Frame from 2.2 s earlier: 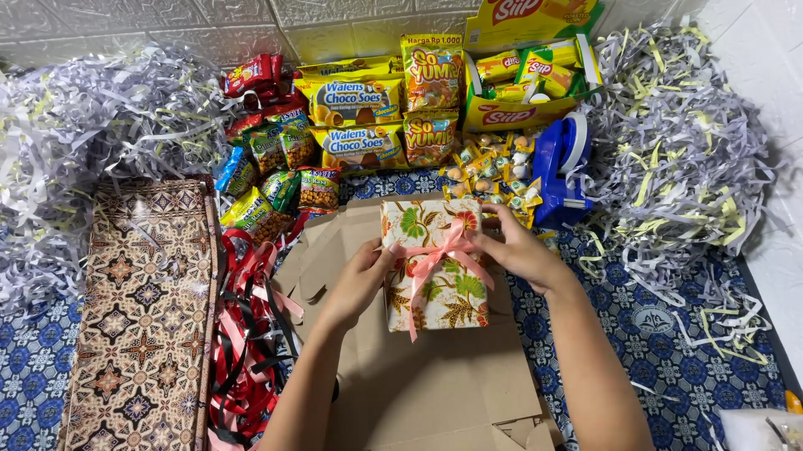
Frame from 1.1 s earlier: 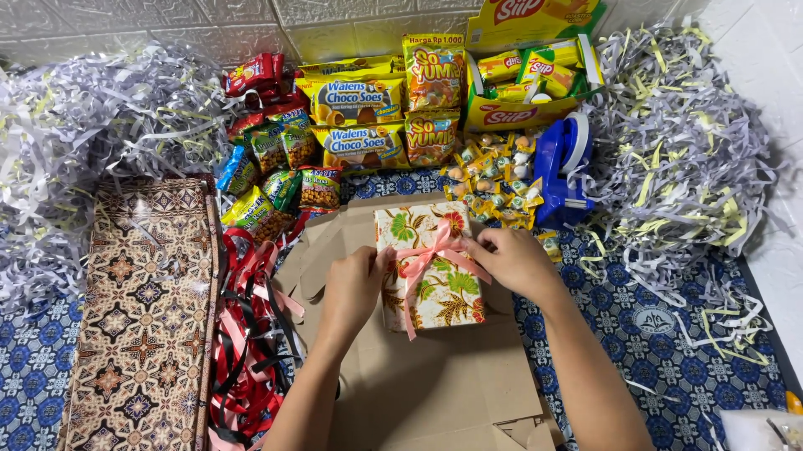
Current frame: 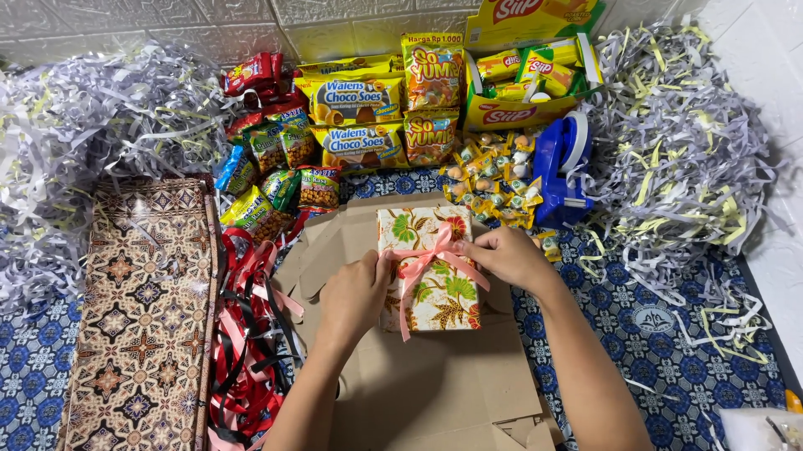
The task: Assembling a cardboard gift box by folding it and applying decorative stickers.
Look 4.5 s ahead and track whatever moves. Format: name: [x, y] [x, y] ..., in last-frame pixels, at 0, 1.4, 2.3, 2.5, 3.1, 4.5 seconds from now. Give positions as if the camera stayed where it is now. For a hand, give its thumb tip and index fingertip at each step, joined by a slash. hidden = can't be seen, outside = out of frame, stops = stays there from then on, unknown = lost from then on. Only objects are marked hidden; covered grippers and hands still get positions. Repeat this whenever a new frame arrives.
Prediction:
floral wrapped gift box with pink bow: [428, 268] [420, 251] stops
left hand: [388, 254]/[374, 284] [387, 263]/[383, 291] [387, 262]/[383, 292] [388, 262]/[382, 291] [377, 239]/[351, 225] [383, 248]/[366, 210]
right hand: [461, 245]/[490, 277] [472, 229]/[465, 224] [470, 234]/[468, 236] [474, 239]/[469, 242] [483, 217]/[475, 192] [457, 225]/[456, 180]

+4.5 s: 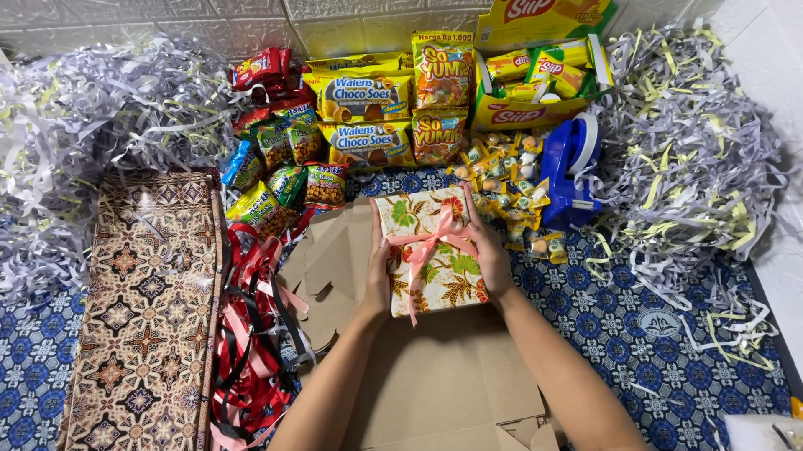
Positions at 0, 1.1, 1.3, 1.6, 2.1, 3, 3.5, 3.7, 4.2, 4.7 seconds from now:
left hand: [391, 245]/[374, 206] [383, 247]/[362, 201] [384, 245]/[369, 197] [388, 247]/[359, 199] [393, 251]/[368, 205] [389, 249]/[367, 201] [375, 256]/[363, 217] [389, 266]/[368, 224] [373, 263]/[358, 225] [382, 291]/[385, 273]
right hand: [467, 223]/[466, 178] [469, 233]/[467, 183] [468, 232]/[463, 188] [463, 236]/[462, 190] [464, 234]/[462, 192] [464, 236]/[466, 190] [477, 235]/[475, 199] [472, 242]/[466, 202] [474, 244]/[488, 201] [486, 275]/[471, 263]

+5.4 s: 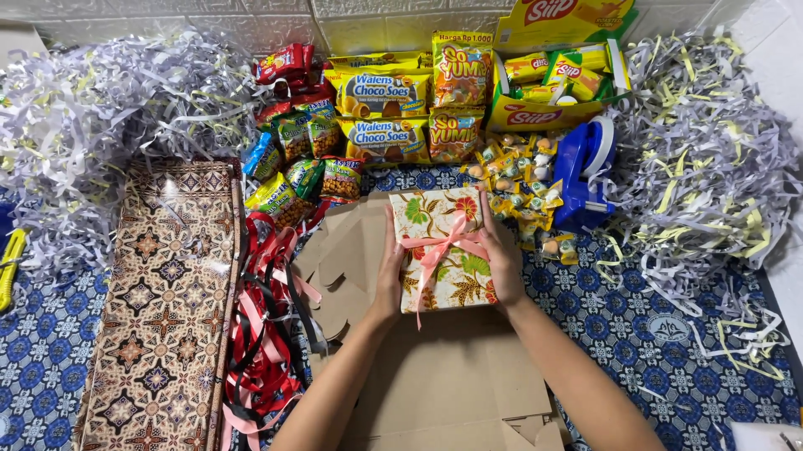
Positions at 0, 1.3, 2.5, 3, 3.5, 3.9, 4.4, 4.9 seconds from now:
floral wrapped gift box with pink bow: [443, 249] [631, 311] [699, 332] stops
flat cardboard box blank with red print: [434, 335] [434, 335] [444, 327] [442, 331] [472, 319] [424, 235] stops
left hand: [405, 244]/[391, 205] [585, 301]/[560, 256] [386, 250]/[360, 231] [367, 252]/[350, 244] [386, 302]/[323, 256] [334, 275]/[327, 258] [348, 246]/[311, 218] [469, 341]/[446, 291]
right hand: [482, 230]/[487, 189] [672, 291]/[670, 243] [513, 249]/[525, 235] [513, 240]/[518, 238] [567, 180]/[572, 181] [540, 120]/[543, 119] [483, 283]/[505, 262] [504, 328]/[524, 293]

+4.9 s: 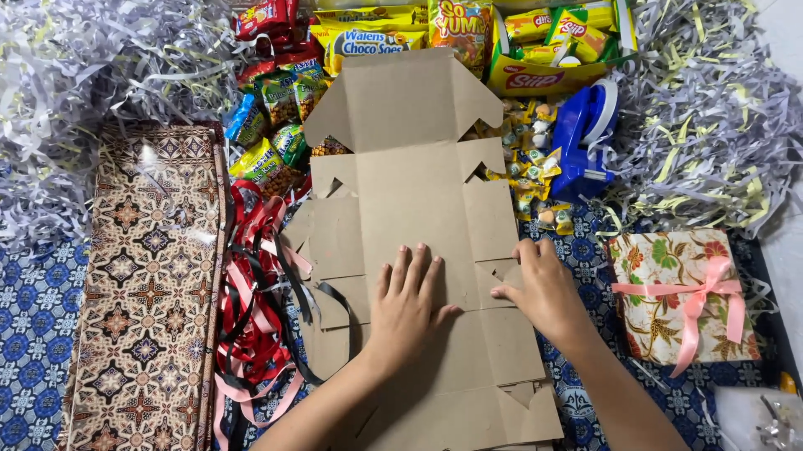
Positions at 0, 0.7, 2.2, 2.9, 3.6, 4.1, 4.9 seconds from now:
left hand: [461, 309]/[438, 258] [433, 293]/[438, 268] [452, 296]/[456, 275] stops
right hand: [497, 296]/[518, 260] [444, 300]/[445, 281] [470, 265]/[482, 249] [475, 278]/[486, 276] [478, 294]/[491, 290] [476, 282]/[490, 280] [476, 279]/[488, 277]

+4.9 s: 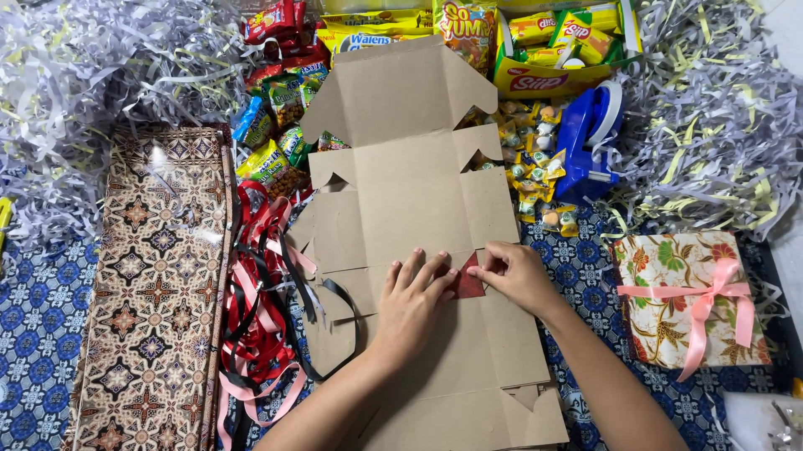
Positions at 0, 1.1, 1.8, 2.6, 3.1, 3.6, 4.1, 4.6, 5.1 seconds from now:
left hand: [454, 292]/[455, 273] [435, 288]/[450, 270] [332, 297]/[310, 276] [334, 297]/[319, 284] [336, 295]/[312, 277] [395, 305]/[388, 281] [389, 309]/[402, 279] [334, 274]/[339, 249] [389, 280]/[385, 280]
right hand: [477, 274]/[488, 273] [472, 295]/[468, 275] [471, 288]/[462, 277] [467, 288]/[460, 279] [465, 287]/[460, 278] [465, 286]/[460, 277] [432, 309]/[417, 278] [432, 305]/[415, 281] [433, 305]/[415, 284]

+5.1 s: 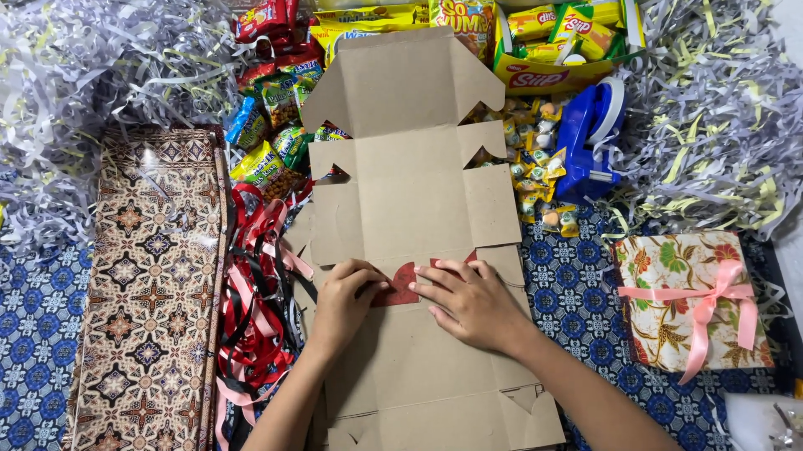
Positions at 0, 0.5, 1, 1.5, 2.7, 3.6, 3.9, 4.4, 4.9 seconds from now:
left hand: [387, 282]/[383, 282] [377, 278]/[376, 274] [377, 290]/[382, 279] [381, 306]/[382, 277] [372, 221]/[369, 227] [398, 234]/[367, 225] stops
right hand: [432, 308]/[413, 286] [432, 309]/[415, 286] [432, 310]/[415, 285] [432, 308]/[416, 285] [451, 220]/[452, 220] [450, 243]/[453, 215] [453, 258]/[453, 222] [463, 221]/[466, 215] [466, 242]/[473, 239]

